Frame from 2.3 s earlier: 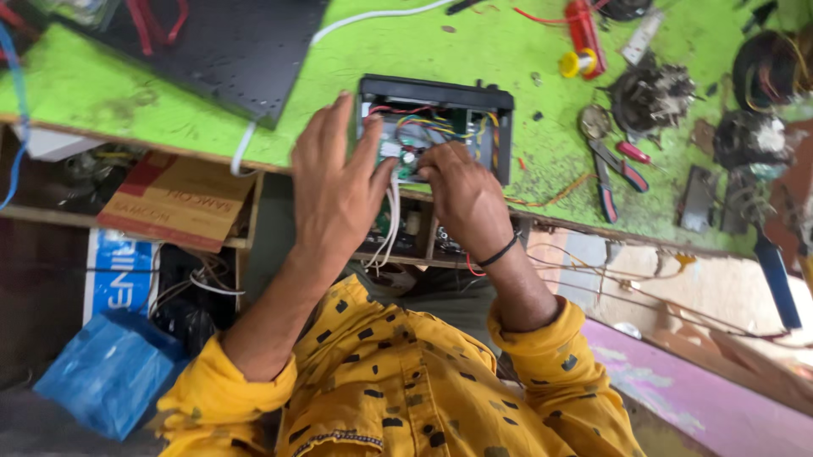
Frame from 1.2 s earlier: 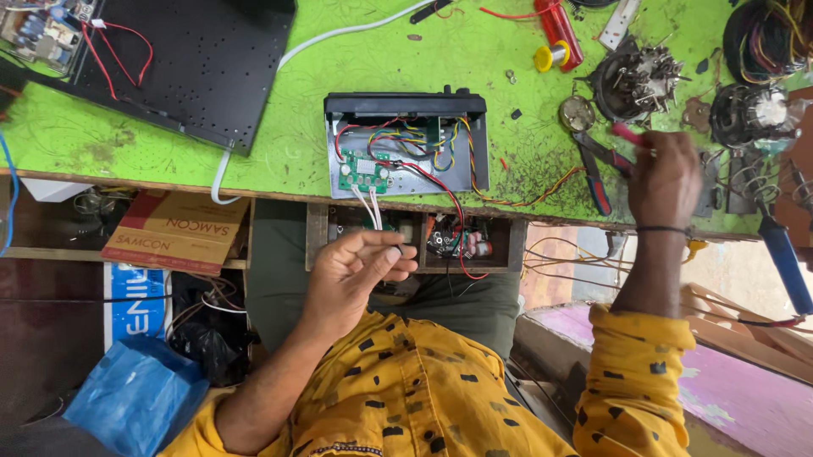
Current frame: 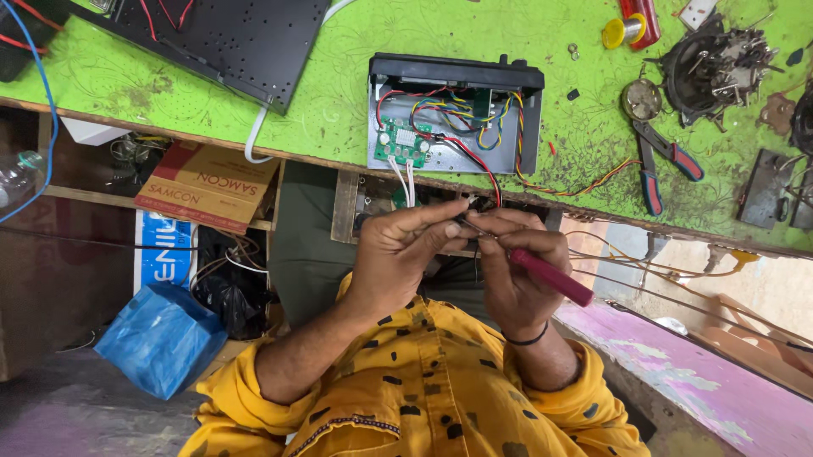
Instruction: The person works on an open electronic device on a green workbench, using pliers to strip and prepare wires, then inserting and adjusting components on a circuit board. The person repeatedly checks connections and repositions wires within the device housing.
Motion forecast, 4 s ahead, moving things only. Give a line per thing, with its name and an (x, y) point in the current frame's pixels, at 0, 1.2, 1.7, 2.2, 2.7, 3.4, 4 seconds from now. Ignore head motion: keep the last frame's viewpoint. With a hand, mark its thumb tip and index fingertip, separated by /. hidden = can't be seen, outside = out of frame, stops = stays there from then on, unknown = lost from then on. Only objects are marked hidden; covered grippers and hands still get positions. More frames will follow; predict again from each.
small pink-handled screwdriver: (533, 267) (543, 280) (517, 303) (543, 329) (617, 196) stops
tiny black plastic spacer: hidden hidden (473, 294) (502, 302) (504, 314) (506, 331) hidden
left hand: (452, 228)/(463, 202) (475, 275)/(485, 251) (468, 304)/(477, 279) (491, 304)/(504, 289) (492, 319)/(497, 310) (494, 338)/(495, 326) (476, 351)/(485, 344)
right hand: (484, 235)/(510, 236) (511, 282)/(534, 280) (492, 311)/(516, 315) (534, 329)/(549, 326) (640, 228)/(661, 211) (509, 363)/(523, 334) (488, 362)/(496, 355)

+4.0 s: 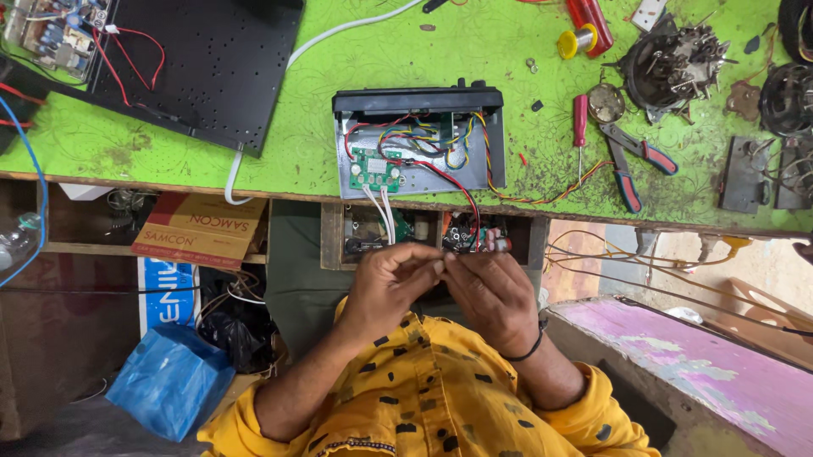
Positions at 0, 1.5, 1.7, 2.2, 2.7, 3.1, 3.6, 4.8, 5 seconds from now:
left hand: (437, 267)/(446, 259) (413, 315)/(417, 303) (423, 319)/(415, 318) (437, 300)/(430, 279) (425, 251)/(441, 226) (435, 266)/(444, 257) (432, 288)/(434, 284) (414, 271)/(414, 290) (414, 284)/(411, 287)
right hand: (448, 272)/(450, 256) (568, 114)/(573, 114) (541, 110)/(546, 99) (526, 69)/(531, 69) (456, 226)/(461, 213) (440, 265)/(440, 254) (437, 277)/(436, 264) (435, 286)/(434, 275) (433, 282)/(433, 273)

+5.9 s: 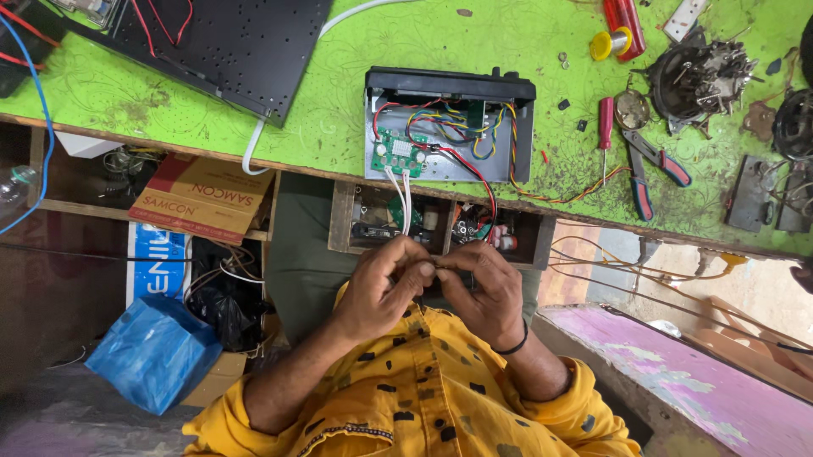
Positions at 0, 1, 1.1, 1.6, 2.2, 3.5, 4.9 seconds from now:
open black metal device housing: (450, 126) (442, 148) (442, 147) (442, 147) (434, 160) (425, 169) (430, 158)
small green circuit board with white wires: (400, 155) (400, 155) (400, 155) (390, 181) (390, 196) (384, 206) (384, 196)
left hand: (426, 266)/(420, 276) (383, 205)/(390, 204) (397, 203)/(407, 198) (402, 200)/(415, 191) (411, 203)/(423, 188) (387, 227)/(401, 218) (395, 203)/(402, 193)
right hand: (440, 271)/(443, 257) (431, 220)/(430, 207) (433, 214)/(432, 202) (433, 198)/(421, 180) (419, 200)/(421, 190) (415, 225)/(410, 198) (572, 128)/(573, 121)

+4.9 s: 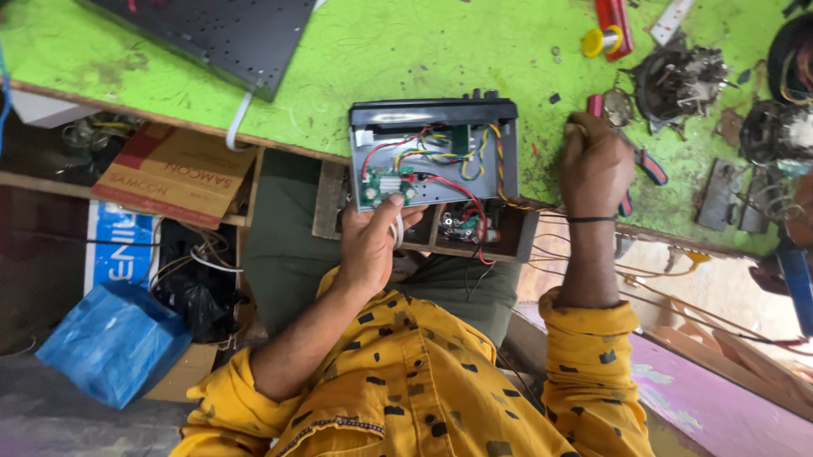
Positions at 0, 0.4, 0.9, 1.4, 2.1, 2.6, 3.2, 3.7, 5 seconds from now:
open black metal device housing: (434, 152) (435, 158) (430, 164) (419, 170) stops
left hand: (396, 198)/(404, 187) (391, 199)/(403, 192) (388, 206)/(400, 202) (378, 209)/(390, 205) (367, 212)/(381, 204) (358, 222)/(376, 202) (358, 219)/(379, 196) (358, 220)/(378, 201) (381, 208)/(383, 196)
right hand: (574, 128)/(575, 122) (556, 159)/(553, 162) (413, 206)/(416, 206) (406, 207)/(409, 210) (403, 209)/(400, 182) (404, 201)/(399, 184) (409, 192)/(412, 179) (406, 190)/(410, 177) (403, 204)/(406, 180)

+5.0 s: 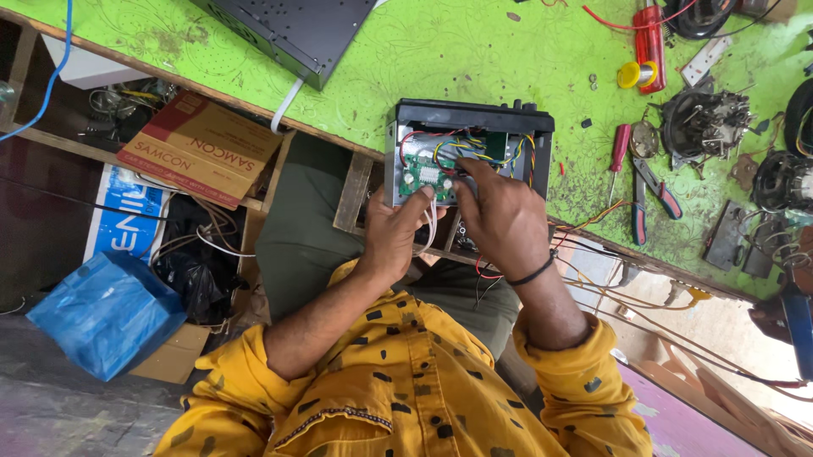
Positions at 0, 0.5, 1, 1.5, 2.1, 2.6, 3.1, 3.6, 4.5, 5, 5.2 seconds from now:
left hand: (427, 190)/(429, 179) (426, 188)/(433, 180) (428, 193)/(431, 184) (423, 192)/(431, 181) (424, 197)/(426, 186) (426, 197)/(428, 190) (426, 197)/(428, 192) (428, 197)/(434, 191) (426, 200)/(430, 189) (426, 200)/(428, 191) (424, 194)/(428, 196)
right hand: (457, 185)/(462, 162) (452, 188)/(455, 152) (448, 191)/(452, 157) (446, 193)/(456, 160) (448, 194)/(454, 162) (453, 213)/(452, 159) (457, 206)/(445, 158) (454, 207)/(448, 155) (449, 207)/(446, 156) (449, 204)/(445, 153) (459, 206)/(464, 167)

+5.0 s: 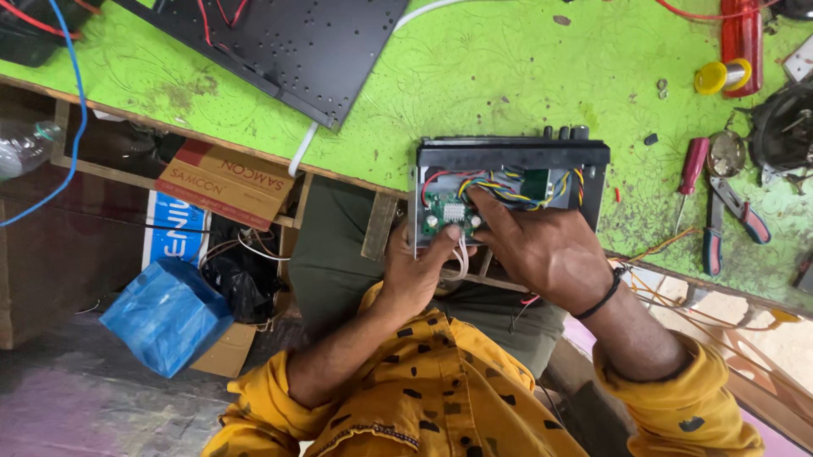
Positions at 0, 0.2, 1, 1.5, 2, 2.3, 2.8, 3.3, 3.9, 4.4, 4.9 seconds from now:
right hand: (479, 238)/(474, 185) (490, 240)/(495, 199) (564, 239)/(568, 222) (558, 237)/(550, 229) (498, 243)/(498, 238) (486, 246)/(481, 239) (479, 243)/(485, 236) (485, 248)/(482, 237) (485, 243)/(483, 231) (486, 245)/(484, 234) (482, 250)/(488, 241)

